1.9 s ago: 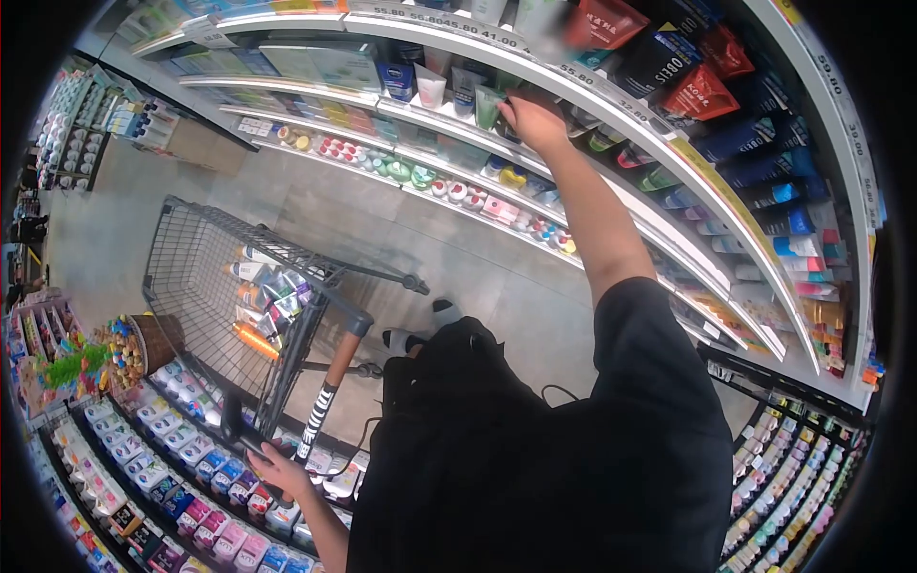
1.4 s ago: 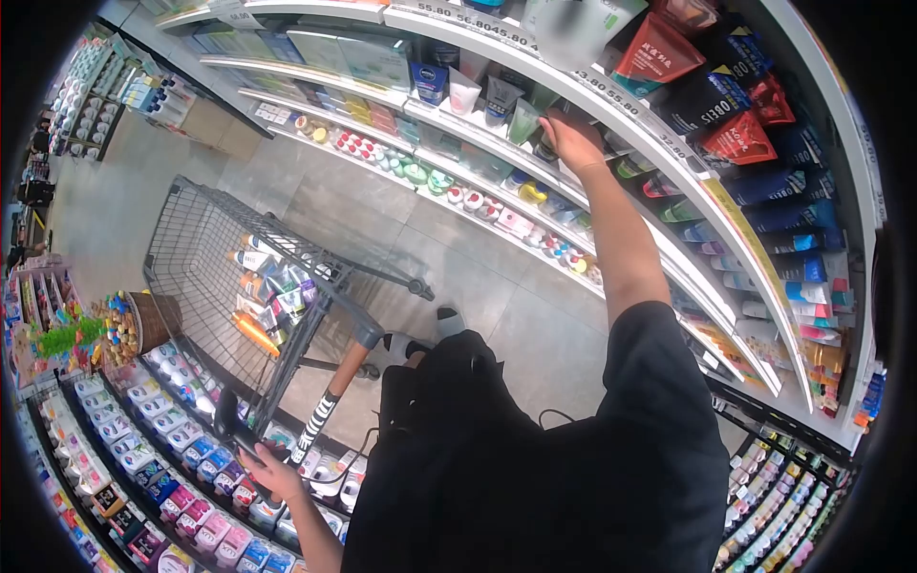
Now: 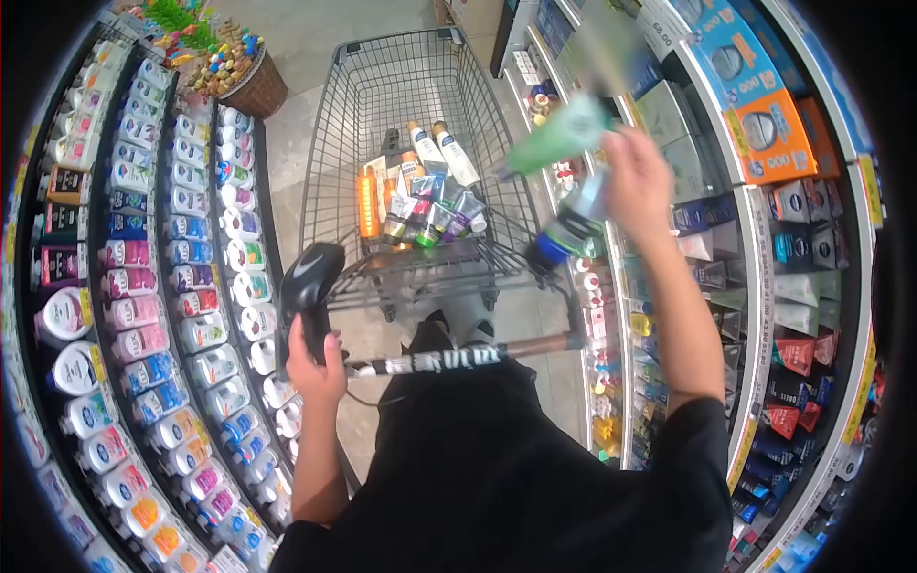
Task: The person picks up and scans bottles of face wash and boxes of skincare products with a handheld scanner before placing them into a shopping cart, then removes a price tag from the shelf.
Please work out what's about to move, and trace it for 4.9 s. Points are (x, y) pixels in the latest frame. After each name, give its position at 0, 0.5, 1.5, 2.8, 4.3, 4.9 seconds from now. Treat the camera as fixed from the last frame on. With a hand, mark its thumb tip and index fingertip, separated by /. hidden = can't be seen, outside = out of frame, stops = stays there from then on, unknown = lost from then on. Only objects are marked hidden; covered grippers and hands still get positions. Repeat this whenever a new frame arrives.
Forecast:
black handheld barcode scanner: (311, 284) (304, 290) (312, 215) (323, 211) (324, 210) (315, 210)
light green face wash tube: (556, 138) (403, 179) hidden hidden hidden hidden
silver and navy face wash tube: (570, 226) (423, 201) hidden hidden hidden hidden
white and pink face wash tube: (693, 248) (693, 248) (693, 248) (693, 248) (681, 242) (454, 120)
gray and blue face wash tube: (709, 277) (709, 277) (709, 277) (702, 275) (668, 282) (470, 147)
left hand: (328, 336)/(302, 314) (312, 327)/(291, 306) (315, 256)/(298, 239) (326, 248)/(308, 235) stops
right hand: (605, 141)/(600, 136) (412, 164)/(419, 168) (650, 246)/(648, 249) (713, 261)/(717, 261) (718, 269)/(713, 268) (490, 106)/(491, 112)

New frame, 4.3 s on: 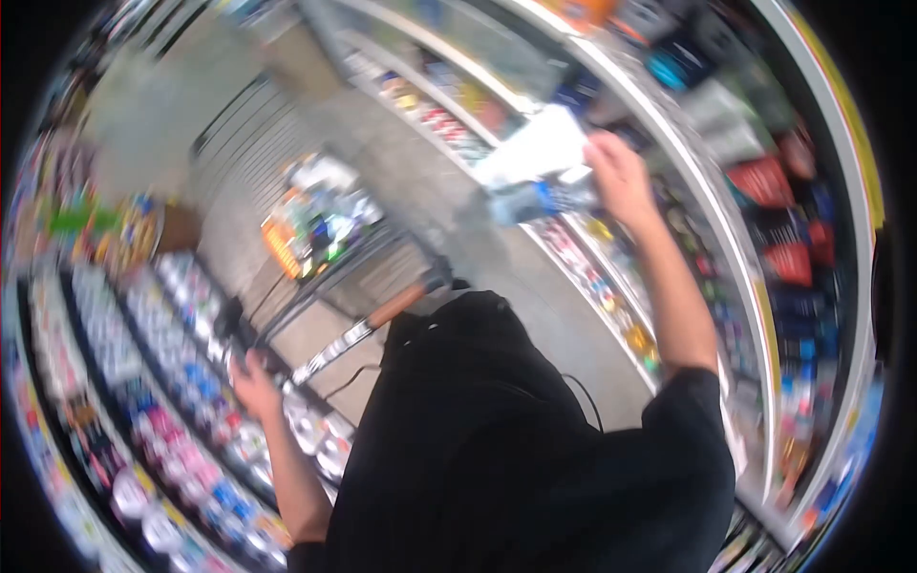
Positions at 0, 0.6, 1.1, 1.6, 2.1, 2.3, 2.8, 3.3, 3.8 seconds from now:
black handheld barcode scanner: (232, 327) (230, 328) (237, 325) (216, 300) (194, 277) (190, 272) (182, 279) stops
metal shopping cart: (308, 215) (308, 215) (308, 215) (308, 215) (308, 215) (247, 193) (240, 189) (247, 193) (248, 200)
white and pink face wash tube: (533, 148) (274, 193) (266, 242) hidden hidden hidden hidden hidden hidden
gray and blue face wash tube: (542, 199) (256, 215) (258, 251) hidden hidden hidden hidden hidden hidden
blue Nivea face wash tube: (573, 95) (573, 95) (573, 95) (573, 95) (573, 95) (573, 95) (567, 114) (480, 112) (235, 151)
left hand: (249, 353)/(240, 351) (249, 356)/(238, 352) (245, 353)/(234, 346) (222, 326)/(213, 323) (202, 298)/(196, 301) (199, 294)/(194, 299) (196, 295)/(191, 304) (201, 295)/(195, 297) (198, 307)/(186, 303)
right hand: (584, 150)/(582, 152) (274, 173)/(283, 173) (258, 229)/(265, 227) (246, 229)/(249, 225) (469, 110)/(469, 109) (575, 106)/(585, 102) (582, 118)/(586, 117) (513, 117)/(509, 117) (239, 122)/(239, 128)

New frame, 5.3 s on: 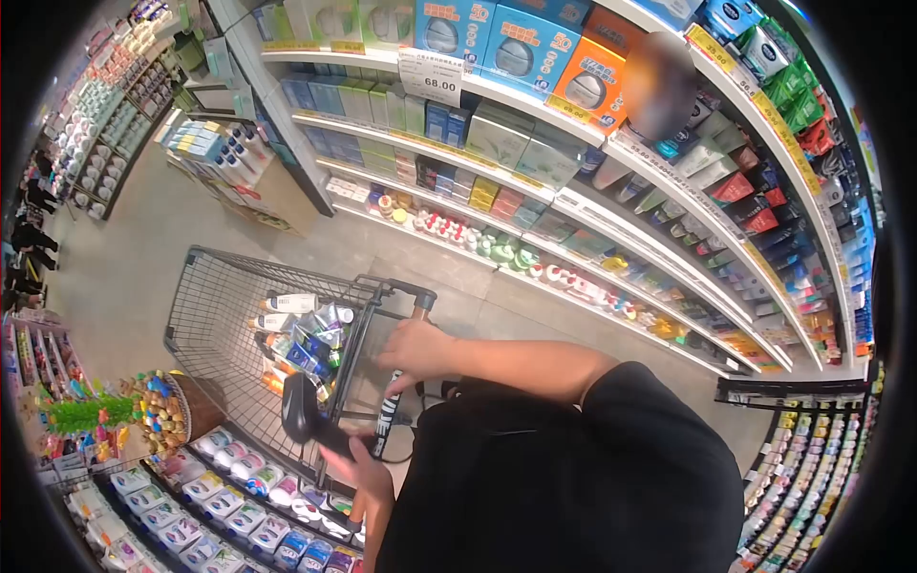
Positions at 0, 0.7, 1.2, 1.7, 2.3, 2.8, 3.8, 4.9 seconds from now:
black handheld barcode scanner: (304, 413) (307, 396) stops
metal shopping cart: (284, 351) (295, 342) (301, 338) (299, 340) (297, 337) (295, 331) stops
teal face mask box: (549, 160) (549, 160) (553, 162) (555, 180) (574, 188) (543, 167) (541, 166) (567, 192)
light green face mask box: (497, 140) (497, 140) (497, 140) (497, 140) (497, 140) (497, 140) (498, 139) (531, 172)
left hand: (348, 439)/(326, 431) (347, 415)/(326, 411) (349, 415)/(333, 410) (349, 417)/(329, 412) (355, 414)/(341, 414) (356, 414)/(343, 413) (353, 413)/(335, 409) (351, 411)/(336, 408)
right hand: (395, 394)/(397, 366) (528, 287)/(523, 286) (575, 169)/(577, 156) (577, 194)/(571, 178) (572, 166)/(574, 151) (536, 154)/(534, 138) (522, 141)/(527, 133) (567, 189)/(574, 175)

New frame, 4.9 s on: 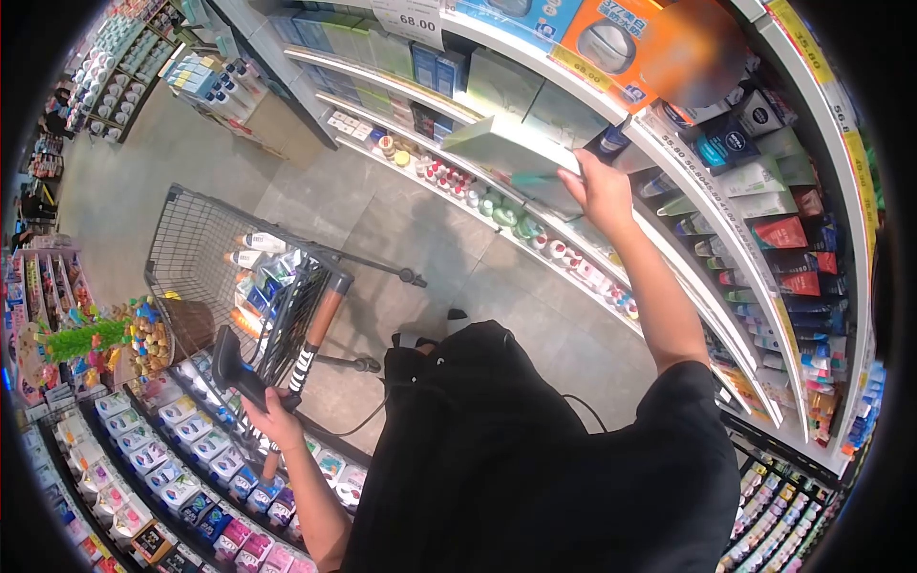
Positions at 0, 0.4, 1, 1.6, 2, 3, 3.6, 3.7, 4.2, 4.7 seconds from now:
black handheld barcode scanner: (231, 365) (232, 364) (208, 429) (238, 422) (242, 421) (235, 410) (205, 392) (203, 391) (184, 364) (175, 333)
metal shopping cart: (244, 286) (244, 299) (203, 332) (204, 344) (210, 340) (208, 338) (188, 325) (186, 322) (187, 294) (193, 259)
teal face mask box: (537, 186) (520, 240) (247, 234) (263, 324) (208, 275) stops
light green face mask box: (504, 146) (508, 139) (130, 220) (207, 319) (182, 328) (182, 328) (182, 328) (182, 328) hidden hidden
left hand: (266, 388)/(255, 380) (266, 387)/(255, 380) (233, 442)/(227, 438) (247, 444)/(243, 435) (249, 442)/(246, 431) (244, 431)/(239, 421) (216, 411)/(212, 405) (216, 409)/(210, 402) (209, 389)/(195, 388) (188, 353)/(193, 349)
right hand: (561, 173)/(574, 156) (570, 168)/(570, 155) (211, 162)/(225, 143) (226, 296)/(238, 285) (216, 299)/(217, 282) (251, 361)/(247, 357) (232, 343)/(231, 339) (228, 340)/(229, 336) (219, 331)/(222, 324) (337, 259)/(345, 265)

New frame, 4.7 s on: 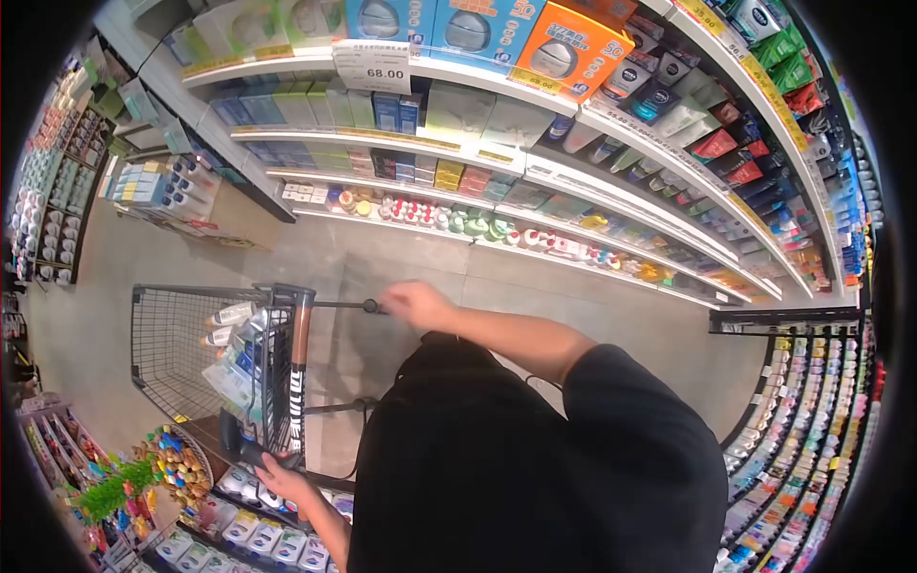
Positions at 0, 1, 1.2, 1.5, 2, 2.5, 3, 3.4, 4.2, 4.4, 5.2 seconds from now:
black handheld barcode scanner: (236, 441) (231, 385) (230, 387) (228, 384) (225, 383) (225, 385) (224, 386) (224, 391) (224, 391) (226, 392) (218, 383)
metal shopping cart: (226, 361) (235, 331) (233, 332) (234, 327) (250, 325) (241, 324) (235, 328) (235, 332) (226, 331) (223, 331) (184, 331)
left hand: (260, 456)/(260, 451) (255, 405)/(259, 403) (256, 406)/(258, 404) (257, 402)/(258, 401) (252, 399)/(257, 400) (254, 402)/(259, 404) (255, 403)/(257, 402) (258, 405)/(257, 404) (258, 403)/(254, 404) (261, 401)/(253, 402) (245, 394)/(230, 392)
right hand: (386, 305)/(392, 309) (445, 138)/(443, 133) (443, 133)/(444, 124) (439, 125)/(438, 122) (407, 112)/(416, 99) (422, 126)/(430, 108) (419, 113)/(420, 93) (432, 150)/(433, 141) (453, 291)/(461, 289) (450, 285)/(458, 284) (247, 315)/(246, 307)

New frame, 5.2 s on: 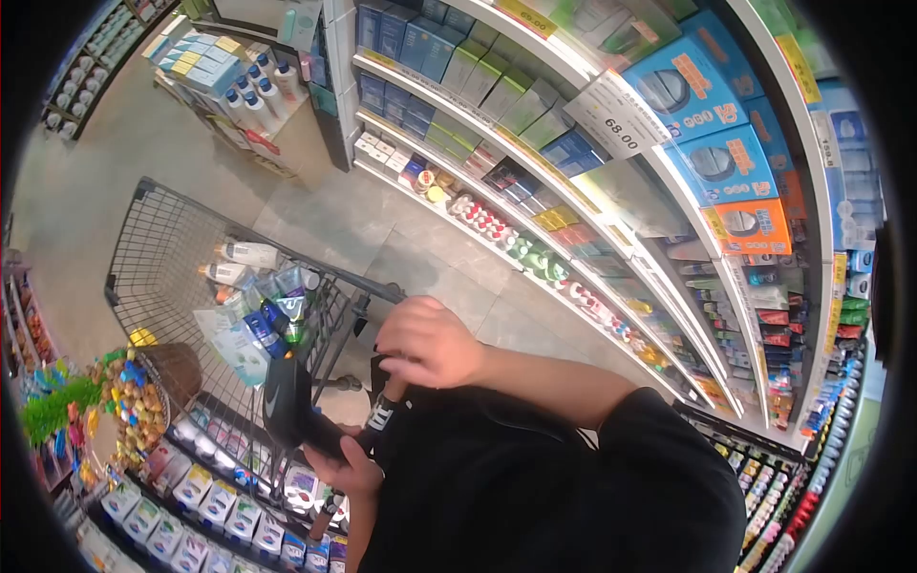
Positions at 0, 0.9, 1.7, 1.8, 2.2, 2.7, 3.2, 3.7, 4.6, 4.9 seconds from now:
black handheld barcode scanner: (292, 408) (259, 344) (271, 332) (273, 327) (256, 322) (236, 316) (213, 310) (249, 300) (244, 313) (240, 312)
metal shopping cart: (241, 315) (211, 262) (194, 266) (194, 265) (202, 266) (214, 261) (244, 262) (251, 267) stops
small dark blue skincare box: (583, 162) (583, 162) (583, 162) (583, 162) (583, 162) (583, 162) (583, 162) (592, 178) (588, 172) (585, 172)
left hand: (342, 437)/(307, 421) (287, 387)/(262, 363) (293, 381)/(270, 352) (292, 378)/(271, 349) (283, 371)/(261, 345) (260, 365)/(242, 345) (257, 364)/(244, 354) (282, 363)/(237, 340) (270, 381)/(238, 358) (267, 379)/(248, 371)
right hand: (395, 357)/(397, 346) (325, 289)/(330, 283) (320, 276)/(327, 277) (319, 273)/(324, 275) (319, 266)/(325, 259) (590, 181)/(603, 174) (590, 178)/(604, 163) (589, 194)/(610, 182) (593, 158)/(607, 159) (595, 144)/(606, 151)

